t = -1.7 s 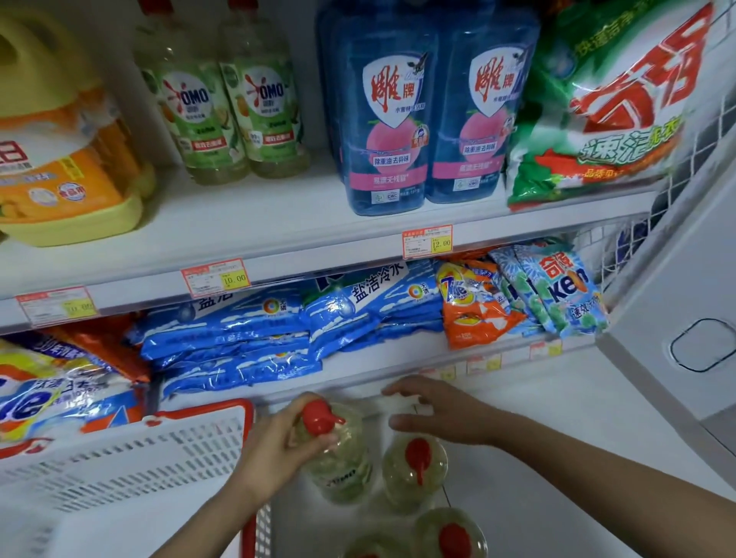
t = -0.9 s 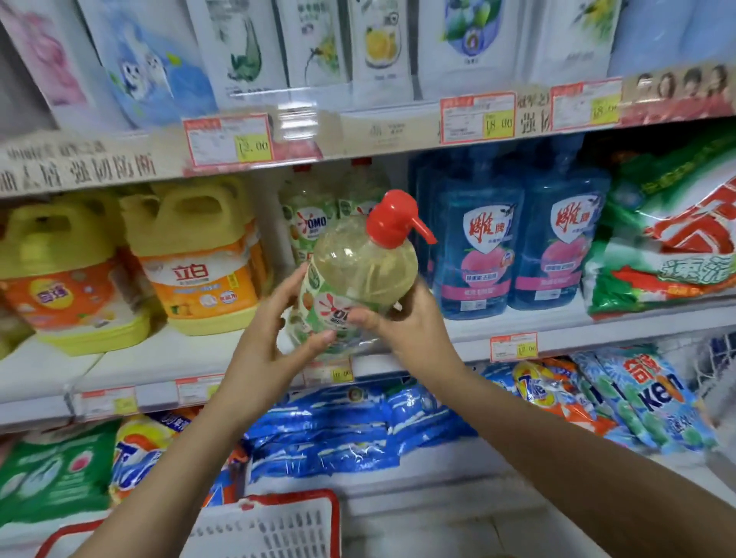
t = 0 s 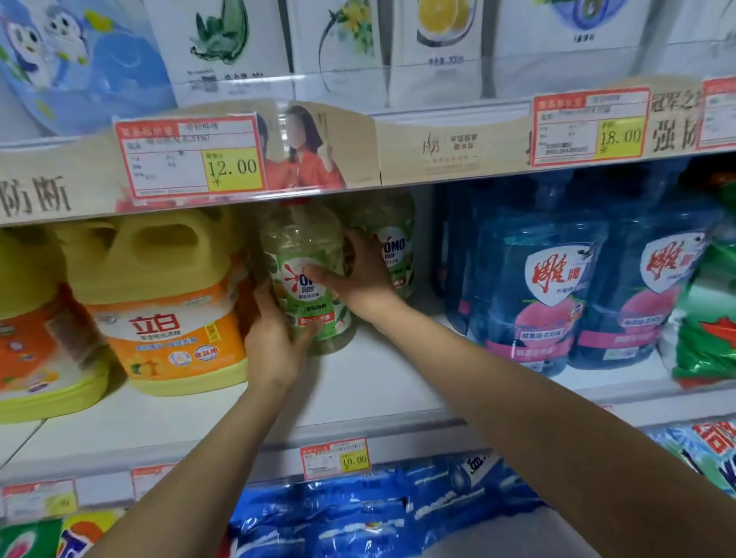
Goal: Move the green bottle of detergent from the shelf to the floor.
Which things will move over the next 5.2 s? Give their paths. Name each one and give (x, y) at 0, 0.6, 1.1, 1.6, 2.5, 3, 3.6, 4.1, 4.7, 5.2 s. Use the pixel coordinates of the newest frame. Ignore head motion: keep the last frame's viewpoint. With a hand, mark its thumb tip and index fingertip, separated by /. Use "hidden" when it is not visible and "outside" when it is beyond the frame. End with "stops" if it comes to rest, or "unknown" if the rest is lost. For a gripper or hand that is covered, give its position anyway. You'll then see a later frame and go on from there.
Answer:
green OMO detergent bottle with red pump: outside outside outside outside (428, 301) (385, 272) (370, 257) stops
left hand: (316, 320)/(271, 281) outside outside outside (327, 317)/(286, 254) (336, 306)/(285, 239) outside outside outside outside
right hand: (296, 264)/(331, 235) outside outside outside/(575, 489) (404, 338)/(499, 277) (358, 280)/(417, 223) outside/(465, 498) outside outside outside/(593, 518)

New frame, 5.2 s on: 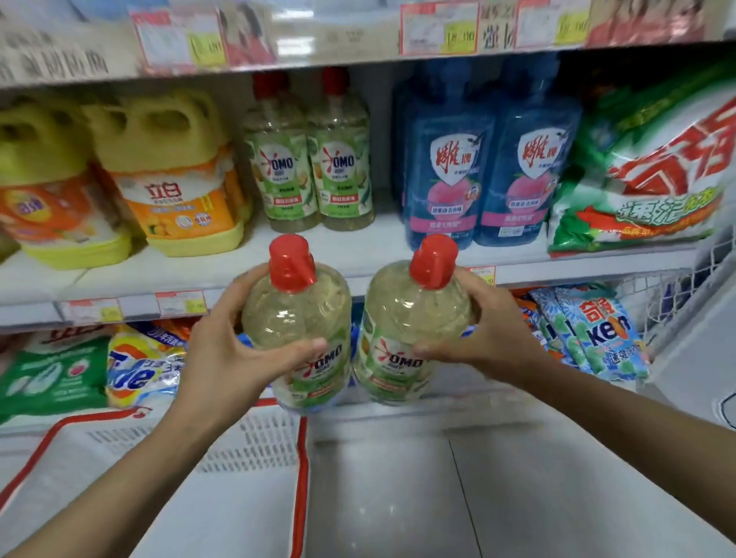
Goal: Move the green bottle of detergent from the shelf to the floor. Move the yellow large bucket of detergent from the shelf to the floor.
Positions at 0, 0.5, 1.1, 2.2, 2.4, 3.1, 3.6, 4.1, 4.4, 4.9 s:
green OMO detergent bottle with red pump: (297, 334) (214, 186) (264, 187) (289, 198) stops
green OMO detergent bottle with red pump: (408, 328) (358, 190) (333, 183) (344, 177) (357, 183) stops
yellow Liby detergent jug with yellow pump: (170, 178) (170, 178) (170, 178) (170, 178) (170, 178) (163, 205) (144, 208) (197, 360) (218, 357) (178, 378)
left hand: (336, 346)/(289, 265) (229, 189)/(166, 143) (267, 160)/(245, 137) (223, 197)/(193, 185) (151, 196)/(115, 185) (94, 228)/(69, 194) (18, 229)/(33, 180) (92, 340)/(133, 341) (150, 420)/(150, 318) (48, 404)/(172, 379)
right hand: (410, 348)/(420, 276) (348, 219)/(389, 165) (325, 156)/(354, 125) (310, 187)/(358, 141) (203, 195)/(225, 153) (105, 213)/(158, 149) (36, 210)/(133, 152) (146, 354)/(208, 326) (169, 352)/(243, 333) (144, 377)/(198, 365)

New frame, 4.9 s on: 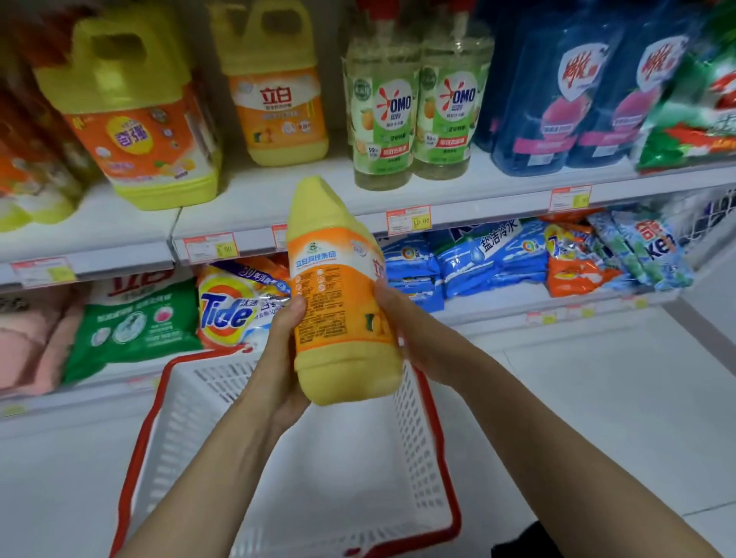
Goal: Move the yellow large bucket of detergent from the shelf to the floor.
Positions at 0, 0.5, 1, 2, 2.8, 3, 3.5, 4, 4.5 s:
yellow Liby detergent jug with yellow pump: (342, 299) (362, 320) (363, 277) outside (94, 447) (146, 432) (150, 443) (159, 434) (159, 434)
left hand: (324, 304)/(348, 297) (317, 297)/(334, 302) (392, 318)/(355, 285) (26, 369)/(14, 304) (58, 439)/(93, 428) (131, 425)/(141, 420) (126, 439)/(146, 428) (97, 421)/(102, 406) (204, 275)/(200, 228)
right hand: (356, 288)/(355, 287) (397, 272)/(391, 283) (326, 162)/(339, 212) (34, 275)/(82, 306) (125, 406)/(144, 403) (176, 398)/(193, 396) (189, 413)/(202, 420) (163, 390)/(175, 391) (244, 112)/(299, 104)

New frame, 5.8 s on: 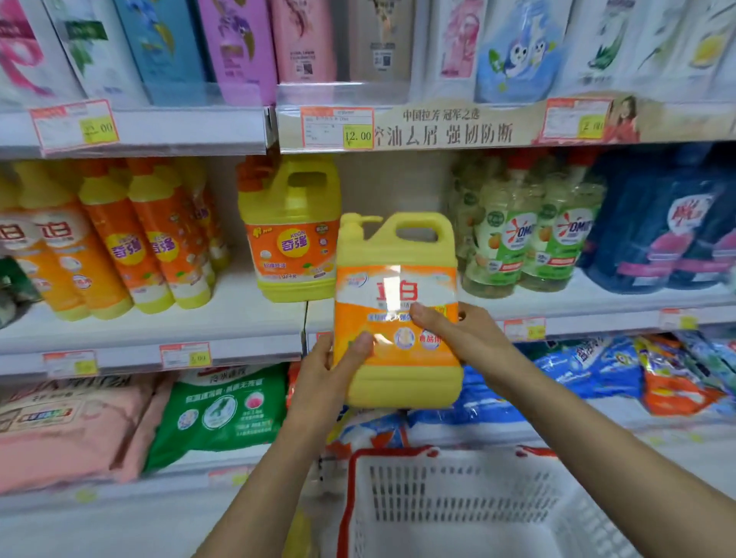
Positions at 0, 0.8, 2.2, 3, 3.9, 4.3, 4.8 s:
yellow Liby detergent jug with yellow pump: (398, 311) (375, 344) (361, 374) (431, 259) (392, 208) (395, 201) (395, 201)
left hand: (367, 336)/(364, 326) (400, 401)/(359, 344) (323, 394)/(316, 372) (400, 291)/(368, 242) (391, 239)/(359, 239) (378, 271)/(383, 261) (232, 495)/(249, 472)
right hand: (411, 309)/(413, 314) (421, 338)/(409, 326) (364, 308)/(372, 327) (445, 293)/(480, 228) (390, 220)/(422, 195) (401, 224)/(430, 205) (278, 483)/(278, 463)

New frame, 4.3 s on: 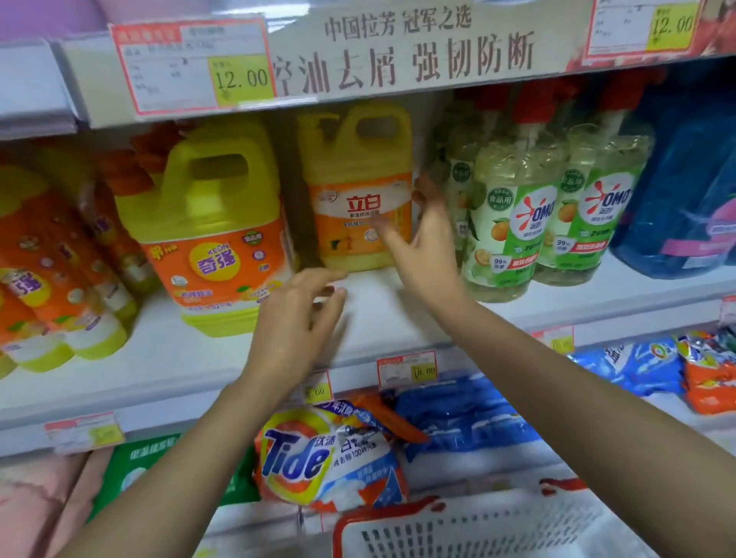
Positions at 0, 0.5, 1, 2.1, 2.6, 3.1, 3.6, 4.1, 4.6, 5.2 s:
yellow Liby detergent jug with yellow pump: outside outside outside (403, 286) (377, 220) stops
yellow Keon detergent jug with orange pump: (213, 236) (213, 236) (213, 236) (213, 236) (213, 236) (213, 236) (203, 248) (120, 292) (170, 523) outside
left hand: (341, 288)/(347, 273) outside outside (379, 338)/(331, 245) (370, 239)/(330, 227) (227, 255)/(176, 250) (189, 289)/(168, 260) (77, 344)/(74, 272) (56, 500)/(110, 397) outside/(99, 500)
right hand: (367, 218)/(407, 186) outside/(234, 556) outside (418, 334)/(474, 216) (400, 241)/(420, 189) (386, 220)/(442, 163) (206, 257)/(280, 207) (156, 301)/(259, 234) (206, 457)/(274, 395) (109, 521)/(157, 432)

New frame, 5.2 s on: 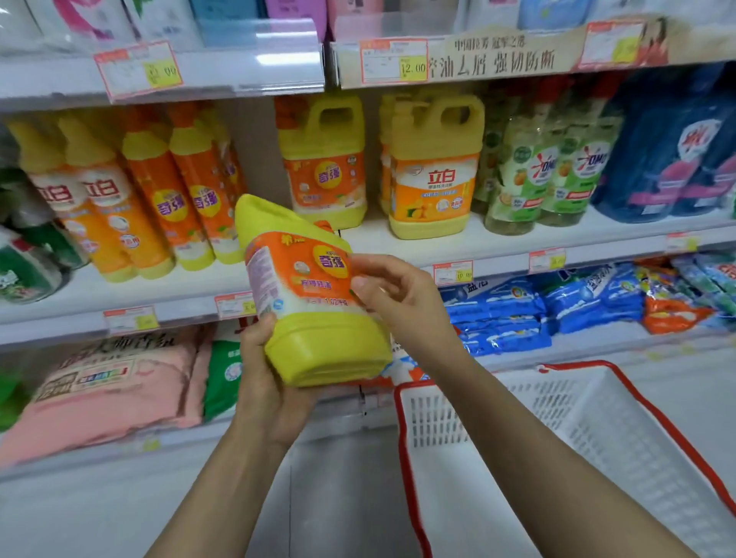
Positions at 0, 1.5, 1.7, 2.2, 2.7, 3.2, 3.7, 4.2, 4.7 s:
yellow Keon detergent jug with orange pump: (311, 293) (263, 420) (266, 471) (295, 541) (294, 534) stops
yellow Keon detergent jug with orange pump: (323, 163) (323, 163) (323, 163) (323, 163) (323, 163) (325, 165) (306, 192) (308, 218) (332, 342)
left hand: (291, 312)/(322, 287) (238, 380)/(241, 377) (246, 457)/(246, 449) (276, 548)/(262, 537) (275, 368)/(277, 361) (289, 214)/(265, 186) (293, 230)/(281, 201) (277, 251)/(274, 228) (291, 341)/(277, 317)
right hand: (349, 278)/(351, 255) (285, 355)/(293, 383) (283, 433)/(302, 448) (303, 513)/(325, 524) (307, 354)/(308, 361) (314, 145)/(367, 140) (310, 214)/(342, 182) (323, 196)/(344, 190) (330, 349)/(348, 323)

